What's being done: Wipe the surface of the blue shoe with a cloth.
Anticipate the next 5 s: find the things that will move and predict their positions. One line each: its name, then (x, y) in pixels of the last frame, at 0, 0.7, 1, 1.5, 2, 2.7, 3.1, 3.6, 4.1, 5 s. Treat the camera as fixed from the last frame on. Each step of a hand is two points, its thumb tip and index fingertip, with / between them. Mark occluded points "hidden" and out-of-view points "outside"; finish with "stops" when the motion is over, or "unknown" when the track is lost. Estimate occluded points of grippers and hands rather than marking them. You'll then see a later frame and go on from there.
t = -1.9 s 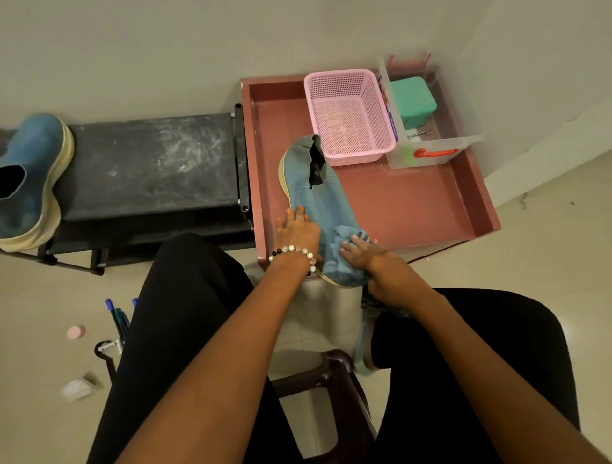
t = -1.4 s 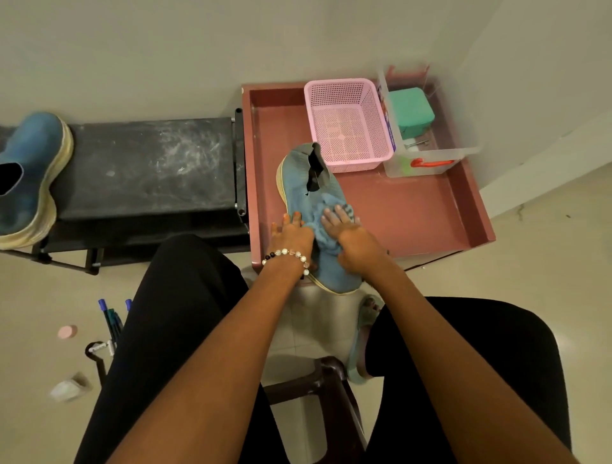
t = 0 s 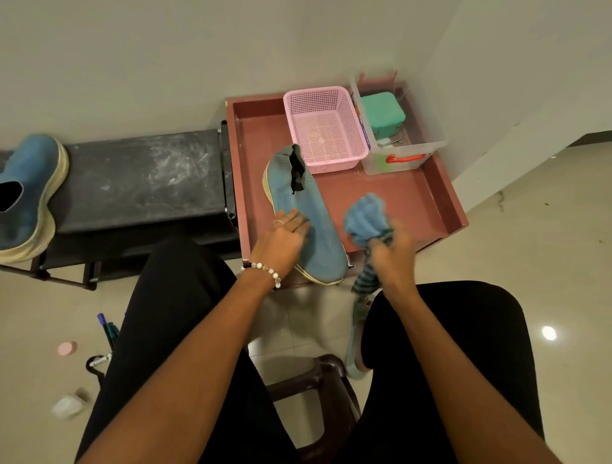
blue slip-on shoe: (306, 215) (303, 211) (302, 211) (306, 213) (304, 215) (302, 213) (293, 205) (297, 210) stops
blue striped cloth: (368, 234) (324, 253) (343, 255) (383, 233) (353, 230) (348, 245) (345, 223) (323, 234) (340, 251) (340, 238)
left hand: (302, 237)/(306, 219) (290, 249)/(299, 217) (291, 247)/(300, 218) (301, 217)/(300, 210) (291, 209)/(281, 214) (287, 235)/(290, 206) (323, 258)/(292, 208) (324, 270)/(292, 208) (320, 276)/(290, 209) (320, 284)/(290, 208)
right hand: (372, 237)/(366, 217) (317, 287)/(308, 261) (314, 269)/(311, 237) (396, 236)/(393, 220) (367, 225)/(361, 211) (335, 270)/(314, 239) (317, 225)/(305, 193) (323, 237)/(304, 207) (333, 273)/(313, 247) (345, 267)/(324, 255)

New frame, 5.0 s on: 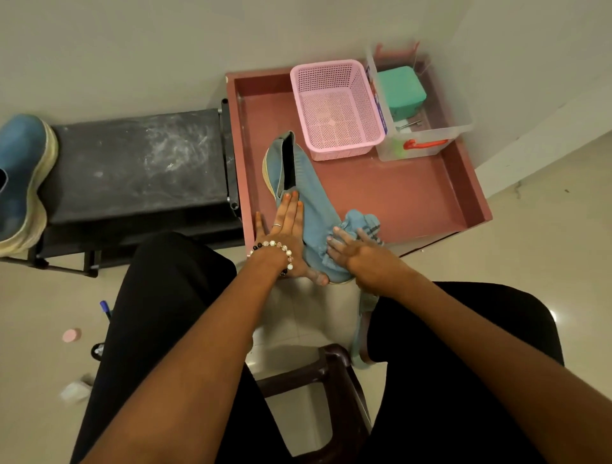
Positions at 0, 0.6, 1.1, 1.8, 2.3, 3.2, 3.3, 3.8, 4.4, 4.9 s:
blue slip-on shoe: (309, 207) (306, 201) (312, 207) (311, 207) (315, 210) (304, 237) (310, 243) (361, 212) (349, 211) (372, 201)
blue striped cloth: (352, 232) (355, 220) (344, 292) (345, 266) (403, 255) (410, 253) (412, 255) (439, 239) (373, 208) (346, 214)
left hand: (330, 283)/(298, 199) (329, 280)/(299, 201) (320, 276)/(297, 199) (329, 282)/(299, 198) (332, 226)/(287, 206) (332, 300)/(307, 249) (321, 310)/(311, 258) (311, 239)/(319, 200) (309, 246)/(297, 197) (308, 247)/(297, 198)
right hand: (357, 264)/(334, 250) (326, 239)/(320, 218) (346, 283)/(327, 264) (341, 280)/(325, 253) (425, 251)/(429, 239) (435, 250)/(430, 230) (436, 251)/(431, 231) (465, 239)/(461, 212) (372, 250)/(357, 217) (358, 255)/(327, 225)

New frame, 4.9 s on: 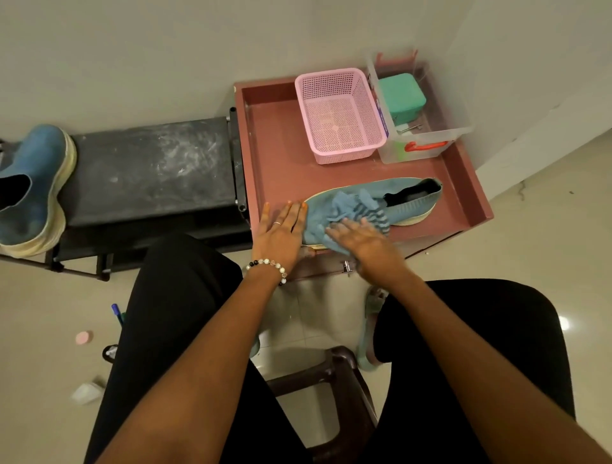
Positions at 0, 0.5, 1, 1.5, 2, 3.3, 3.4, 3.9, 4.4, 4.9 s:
blue slip-on shoe: (375, 201) (375, 202) (371, 201) (361, 206) (372, 198) (356, 205) (350, 204) (336, 205) (338, 198) (340, 196)
blue striped cloth: (350, 214) (341, 221) (352, 221) (390, 208) (342, 221) (435, 181) (410, 196) (385, 214) (362, 217) (339, 219)
left hand: (313, 247)/(303, 200) (303, 235)/(303, 198) (307, 239)/(305, 198) (315, 249)/(306, 198) (310, 247)/(305, 198) (329, 235)/(340, 195) (325, 235)/(337, 190) (322, 239)/(312, 197) (316, 239)/(312, 196) (315, 237)/(311, 196)
right hand: (362, 254)/(331, 225) (320, 265)/(313, 218) (323, 247)/(337, 210) (393, 245)/(375, 204) (356, 255)/(330, 234) (426, 214)/(432, 179) (386, 232)/(383, 188) (349, 253)/(354, 213) (330, 256)/(335, 222) (324, 255)/(319, 220)

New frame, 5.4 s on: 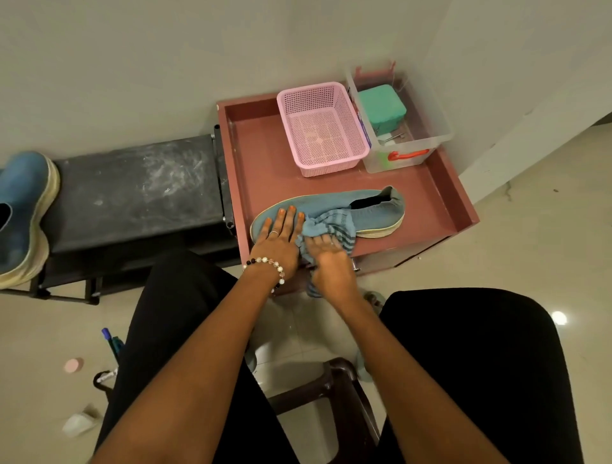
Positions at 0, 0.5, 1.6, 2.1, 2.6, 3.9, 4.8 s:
blue slip-on shoe: (327, 208) (328, 207) (326, 214) (325, 215) (315, 216) (320, 215) (331, 213)
blue striped cloth: (328, 232) (330, 231) (372, 218) (374, 239) (386, 210) (385, 200) (398, 220)
left hand: (300, 246)/(298, 210) (298, 244)/(299, 209) (325, 233)/(336, 198) (319, 231)/(336, 198) (320, 230)/(336, 199) (314, 230)/(335, 198) (317, 240)/(325, 198)
right hand: (324, 274)/(310, 238) (320, 265)/(309, 234) (377, 241)/(357, 211) (392, 229)/(368, 215) (348, 232)/(353, 196) (375, 204)/(373, 190) (410, 227)/(408, 209)

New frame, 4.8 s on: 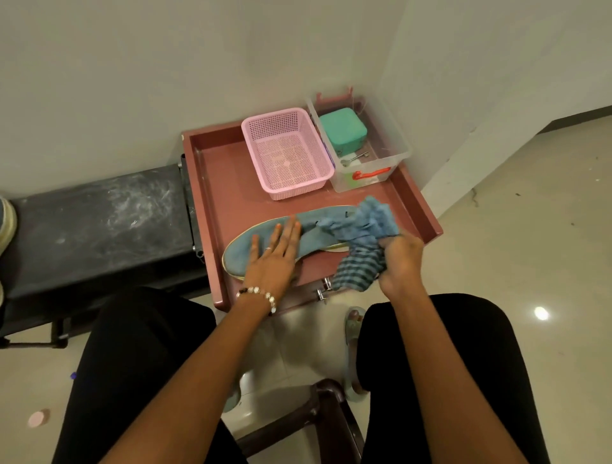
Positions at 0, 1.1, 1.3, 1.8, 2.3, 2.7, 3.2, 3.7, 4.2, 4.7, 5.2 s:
blue slip-on shoe: (300, 235) (318, 236) (327, 231) (304, 231) (302, 233) (310, 230) (304, 232) (318, 226) (299, 232) (302, 232) (306, 229)
blue striped cloth: (363, 239) (318, 244) (291, 249) (314, 232) (330, 227) (302, 243) (325, 230) (268, 250) (336, 220) (309, 238) (360, 226)
left hand: (289, 263)/(293, 221) (277, 273)/(242, 227) (259, 269)/(241, 226) (269, 261)/(253, 221) (269, 258)/(257, 222) (268, 260)/(258, 222) (272, 263)/(259, 224) (260, 258)/(247, 237) (270, 262)/(257, 220) (269, 263)/(253, 220) (269, 260)/(257, 222)
right hand: (376, 245)/(371, 228) (299, 284)/(294, 234) (304, 293)/(269, 251) (302, 271)/(306, 235) (351, 254)/(340, 228) (314, 264)/(293, 241) (315, 262)/(315, 235) (301, 284)/(267, 256) (318, 254)/(318, 209) (323, 252)/(301, 235) (384, 219)/(371, 196)

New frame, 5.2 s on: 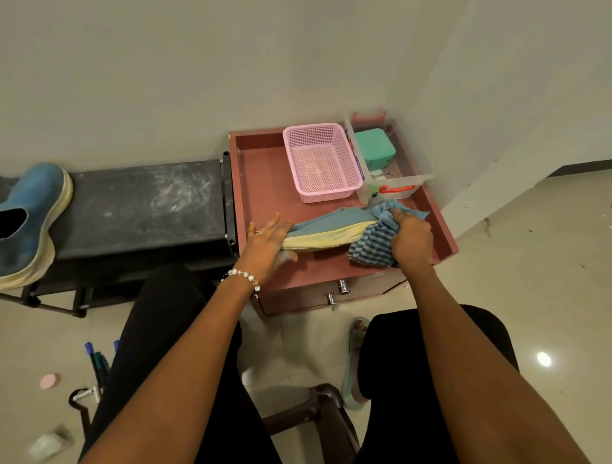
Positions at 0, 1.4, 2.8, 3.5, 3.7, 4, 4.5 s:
blue slip-on shoe: (335, 230) (334, 233) (330, 224) (332, 232) (333, 232) (326, 244) (344, 246)
blue striped cloth: (382, 234) (384, 230) (376, 221) (336, 230) (376, 237) (383, 288) (307, 220)
left hand: (298, 253)/(290, 218) (299, 252)/(287, 219) (286, 251)/(272, 205) (287, 262)/(281, 210) (285, 255)/(298, 229) (272, 259)/(296, 237) (283, 258)/(273, 228)
right hand: (406, 230)/(396, 208) (352, 248)/(368, 218) (389, 219)/(387, 201) (346, 267)/(332, 239) (394, 254)/(379, 231) (397, 263)/(394, 261) (299, 253)/(294, 222)

